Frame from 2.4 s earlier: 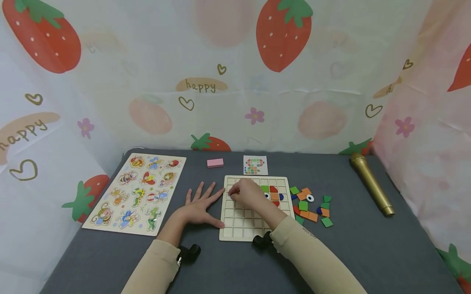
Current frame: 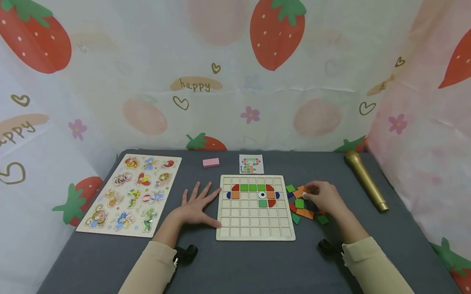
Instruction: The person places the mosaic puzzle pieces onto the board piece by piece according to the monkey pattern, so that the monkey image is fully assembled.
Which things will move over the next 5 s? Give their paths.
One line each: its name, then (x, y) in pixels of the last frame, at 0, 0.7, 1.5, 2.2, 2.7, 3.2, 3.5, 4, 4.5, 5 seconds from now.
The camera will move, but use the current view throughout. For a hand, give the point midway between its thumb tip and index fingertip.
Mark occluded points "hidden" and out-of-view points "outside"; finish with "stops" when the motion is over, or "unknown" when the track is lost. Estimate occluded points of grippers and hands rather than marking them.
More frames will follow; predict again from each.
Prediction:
white round eye tile: (305, 195) (304, 189) (283, 182) (261, 188) (247, 191) (243, 194) stops
right hand: (296, 189) (295, 186) (276, 182) (255, 185) (244, 188) (240, 191) (240, 191) (249, 189) (276, 196) (285, 204)

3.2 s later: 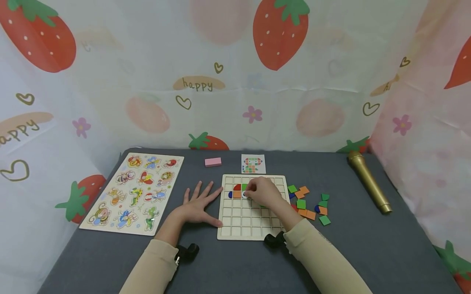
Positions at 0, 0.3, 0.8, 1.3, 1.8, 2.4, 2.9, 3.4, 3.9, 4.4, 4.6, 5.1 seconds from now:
light green square tile: (301, 204) (301, 204) (301, 204) hidden hidden hidden hidden (311, 205) (307, 198) (285, 191) (272, 193) (250, 197)
right hand: (241, 191) (242, 191) (251, 189) (278, 197) (287, 204) (289, 203) (293, 207) (306, 199) (303, 194) (280, 186) (269, 188) (248, 192)

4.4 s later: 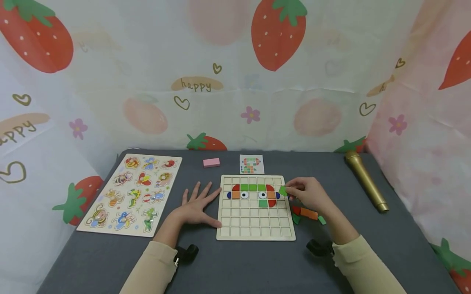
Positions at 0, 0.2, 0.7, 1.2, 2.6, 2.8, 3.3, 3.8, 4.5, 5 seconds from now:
light green square tile: (283, 191) (271, 193) (249, 197) (245, 203) stops
red quarter-circle tile: (297, 210) (297, 210) (297, 210) (297, 210) (296, 209) (296, 208) (296, 208) (296, 203) (279, 194) (259, 192)
right hand: (279, 186) (268, 188) (246, 192) (242, 197) (287, 201) (290, 205) (289, 206) (289, 202) (272, 191) (254, 188)

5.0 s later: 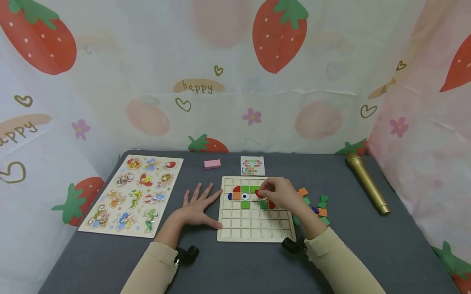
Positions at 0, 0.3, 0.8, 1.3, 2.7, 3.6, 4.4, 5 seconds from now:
red quarter-circle tile: (260, 194) (248, 195) (237, 201) stops
orange square tile: (306, 214) (306, 214) (306, 214) (306, 214) hidden (303, 210) (277, 204) (260, 205)
right hand: (255, 190) (245, 192) (234, 196) (234, 199) (280, 200) (293, 208) (272, 201) (255, 200)

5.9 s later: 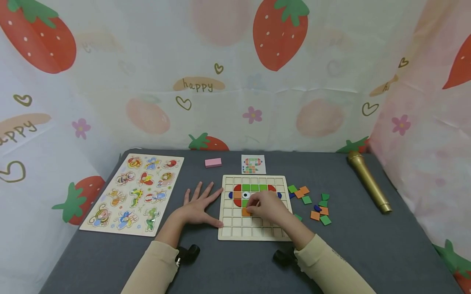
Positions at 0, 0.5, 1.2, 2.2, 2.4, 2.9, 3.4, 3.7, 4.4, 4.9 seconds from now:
orange square tile: (315, 216) (315, 216) hidden (316, 215) (316, 215) (308, 210) (291, 204) (279, 201) (259, 207) (255, 211)
right hand: (243, 206) (247, 205) (277, 204) (306, 211) (307, 211) (299, 209) (284, 203) (272, 197) (254, 202) (252, 206)

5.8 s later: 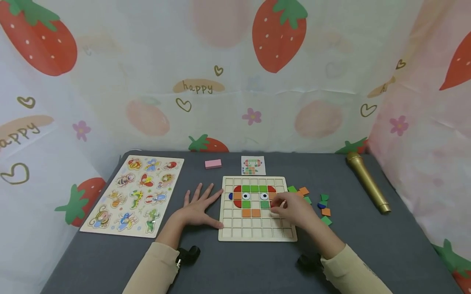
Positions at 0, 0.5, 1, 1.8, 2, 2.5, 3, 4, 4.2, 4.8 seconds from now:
orange square tile: (326, 212) hidden hidden (324, 210) (322, 207) (309, 201) (290, 202) (258, 216) (257, 219) (257, 222)
right hand: (265, 204) (290, 200) (311, 202) (316, 206) (314, 205) (300, 199) (283, 197) (253, 211) stops

